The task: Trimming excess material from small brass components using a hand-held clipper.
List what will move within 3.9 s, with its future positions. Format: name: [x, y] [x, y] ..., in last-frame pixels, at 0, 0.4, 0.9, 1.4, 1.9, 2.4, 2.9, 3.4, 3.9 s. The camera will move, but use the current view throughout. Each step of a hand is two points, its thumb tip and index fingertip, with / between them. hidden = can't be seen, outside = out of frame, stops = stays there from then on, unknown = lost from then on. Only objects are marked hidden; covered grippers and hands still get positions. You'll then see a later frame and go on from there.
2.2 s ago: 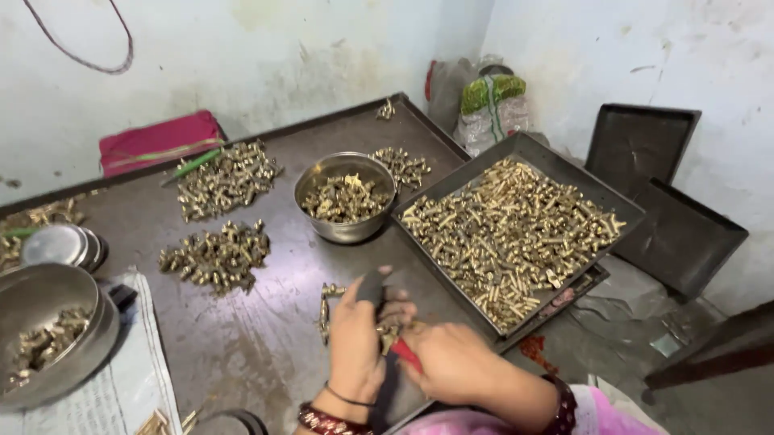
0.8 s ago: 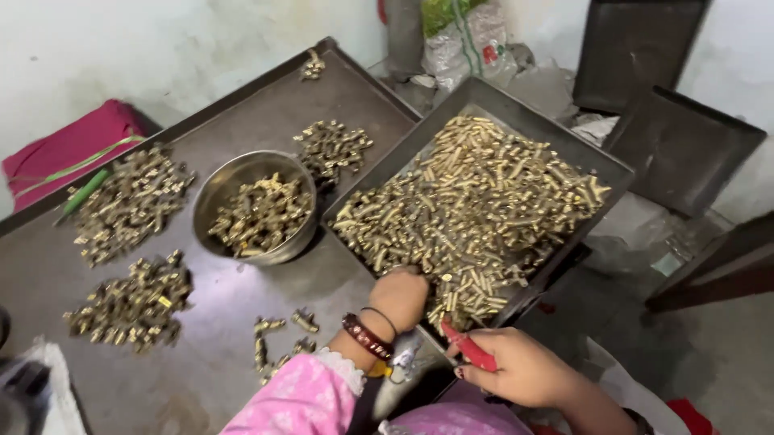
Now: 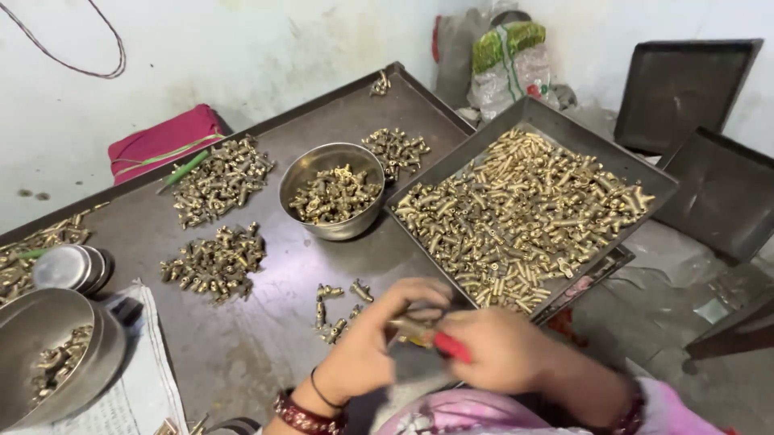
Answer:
red-handled clipper: [451, 347] [396, 412] [386, 361] [405, 374] [498, 345] [528, 321] [516, 318] [399, 406] [388, 428]
small brass component: [412, 327] [354, 390] [364, 351] hidden hidden hidden hidden hidden hidden
small brass component: hidden hidden hidden hidden hidden hidden [469, 286] [356, 373] [343, 409]
left hand: [445, 355]/[445, 311] [334, 323]/[361, 313] [329, 358]/[341, 335] outside/[228, 425] [470, 279]/[470, 255] [482, 277]/[485, 256] [460, 295]/[471, 275] [355, 325]/[390, 311] [320, 343]/[353, 337]
right hand: [451, 368]/[449, 348] [379, 428]/[380, 423] [374, 387]/[372, 372] [410, 400]/[401, 385] [496, 369]/[489, 356] [520, 340]/[513, 330] [505, 340]/[495, 325] outside outside

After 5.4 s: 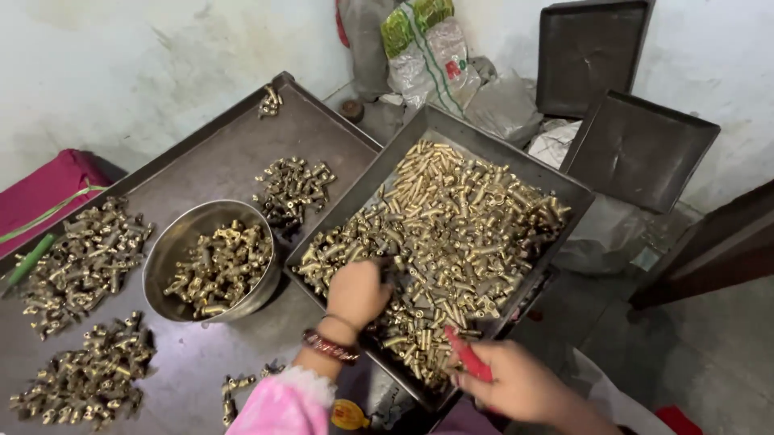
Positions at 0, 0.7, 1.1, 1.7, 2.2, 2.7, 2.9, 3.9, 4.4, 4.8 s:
red-handled clipper: [469, 356] outside outside outside outside [411, 416] [423, 417] [461, 393] [445, 423] outside
small brass component: hidden hidden hidden hidden hidden hidden hidden hidden [387, 325] [322, 434]
left hand: [384, 286]/[385, 275] outside outside outside outside outside [250, 408]/[232, 384] [387, 307]/[387, 296] [369, 338]/[371, 325] outside
right hand: [458, 382]/[455, 368] outside outside outside outside outside outside/[422, 434] [453, 421]/[447, 395] outside/[423, 430] outside

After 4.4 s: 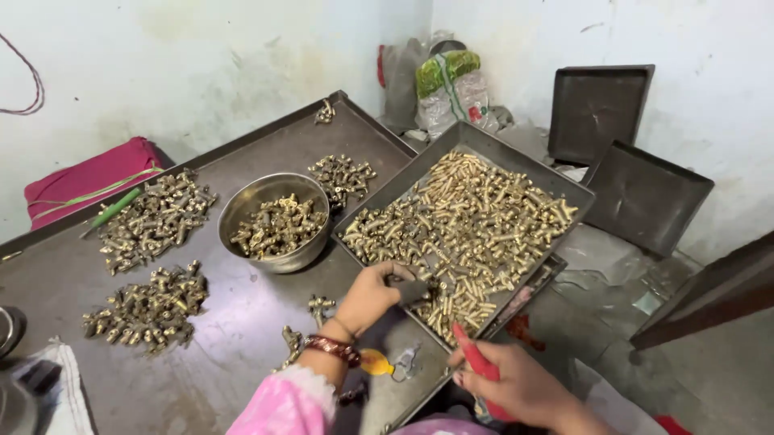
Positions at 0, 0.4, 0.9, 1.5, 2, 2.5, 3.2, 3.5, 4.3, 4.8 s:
red-handled clipper: [476, 360] [442, 393] [376, 395] [435, 407] [470, 355] [510, 363] [544, 347] [567, 373] [497, 324] [468, 337]
small brass component: [427, 285] [389, 329] [356, 384] [387, 381] [187, 426] hidden hidden hidden hidden hidden
left hand: [412, 294]/[413, 285] [395, 368]/[390, 359] [319, 349]/[333, 322] [375, 326]/[397, 313] outside/[184, 432] [315, 422]/[261, 400] [411, 316]/[409, 277] [453, 311]/[457, 305] [463, 329]/[472, 325] [380, 384]/[382, 371]
right hand: [461, 383]/[457, 368] [419, 414]/[410, 404] [373, 409]/[390, 395] [411, 433]/[413, 432] [461, 377]/[449, 371] [500, 382]/[491, 376] [522, 365]/[507, 350] [553, 385]/[538, 373] [516, 326]/[502, 302] [450, 335]/[442, 327]

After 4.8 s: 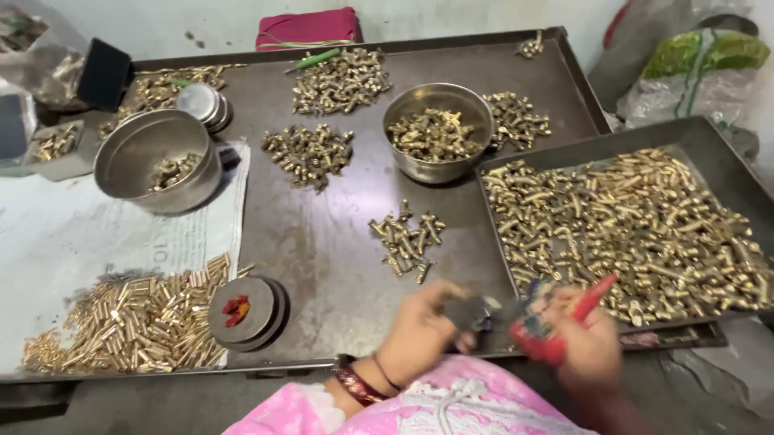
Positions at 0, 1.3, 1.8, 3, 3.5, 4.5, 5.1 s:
red-handled clipper: [556, 329] [414, 294] [581, 274] [400, 288] [457, 296] [425, 265] [436, 291]
small brass component: [489, 304] [401, 281] [356, 213] [354, 219] stops
small brass component: hidden hidden hidden hidden [403, 280] [381, 272] [390, 268]
left hand: [456, 310]/[463, 301] [382, 295]/[393, 280] [350, 231]/[360, 217] [382, 303]/[404, 290] [380, 283]/[388, 276] [360, 296]/[379, 272] [366, 281]/[374, 262]
right hand: [539, 315]/[535, 304] [409, 289]/[408, 277] [566, 278]/[577, 283] [395, 294]/[396, 267] [444, 288]/[445, 284] [424, 270]/[435, 268] [423, 272]/[421, 273]

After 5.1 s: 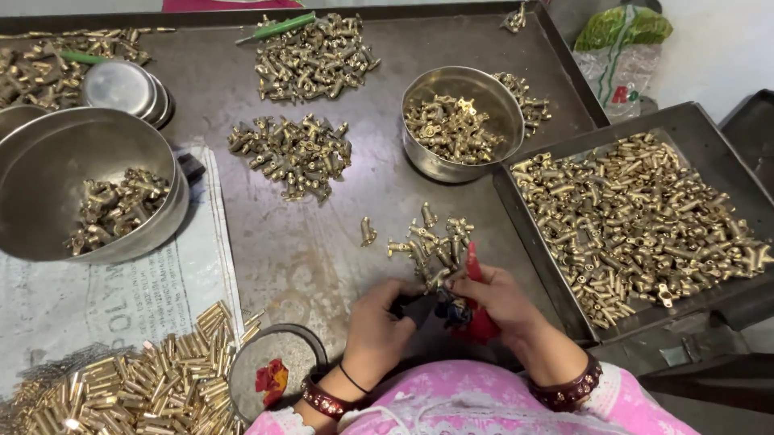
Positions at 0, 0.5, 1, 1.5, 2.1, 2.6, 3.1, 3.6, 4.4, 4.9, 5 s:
red-handled clipper: [474, 302] [641, 266] [583, 275] [495, 297] [484, 325] [458, 266] [441, 312] [452, 306] [576, 266] [515, 301] [505, 307]
small brass component: [433, 291] [379, 251] [376, 254] stops
small brass component: hidden hidden hidden [461, 290] [460, 311] [392, 266] [412, 303] [379, 262] [351, 242] stops
left hand: [414, 313]/[418, 289] [380, 282]/[384, 255] [383, 291]/[390, 262] [428, 319]/[447, 284] [435, 312]/[444, 305] [377, 292]/[387, 269] [391, 306]/[397, 293] [375, 280]/[381, 263] [452, 311]/[461, 291] [459, 323]/[481, 284] [455, 323]/[478, 291]
right hand: [456, 284]/[451, 284] [612, 272]/[619, 266] [595, 285]/[599, 282] [476, 289]/[467, 287] [457, 312]/[455, 292] [450, 277]/[451, 270] [428, 310]/[423, 292] [435, 316]/[446, 301] [588, 275]/[599, 280] [498, 296]/[490, 288] [490, 300]/[480, 292]

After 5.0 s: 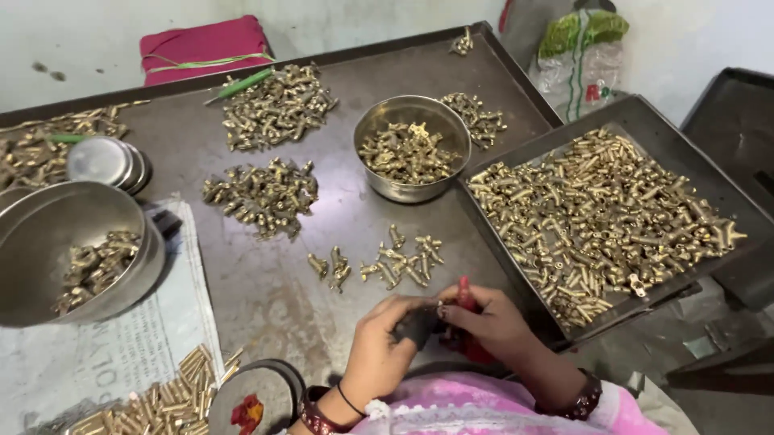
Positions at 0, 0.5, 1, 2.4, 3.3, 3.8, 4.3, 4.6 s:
red-handled clipper: [467, 314] [436, 362] [436, 292] [435, 328] [577, 269] [568, 266] [511, 287] [433, 323]
small brass component: [440, 309] [421, 349] [358, 296] [374, 300] [325, 253] stops
left hand: [409, 334]/[427, 300] [399, 361]/[408, 355] [348, 320]/[357, 300] [360, 318]/[371, 294] [380, 327]/[398, 301] [355, 341]/[373, 314] [398, 330]/[412, 298] [402, 338]/[416, 317]
right hand: [451, 309]/[442, 302] [415, 364]/[414, 343] [425, 299]/[417, 285] [414, 317]/[409, 315] [579, 278]/[596, 282] [576, 277]/[581, 275] [489, 291]/[494, 270] [429, 330]/[419, 300]

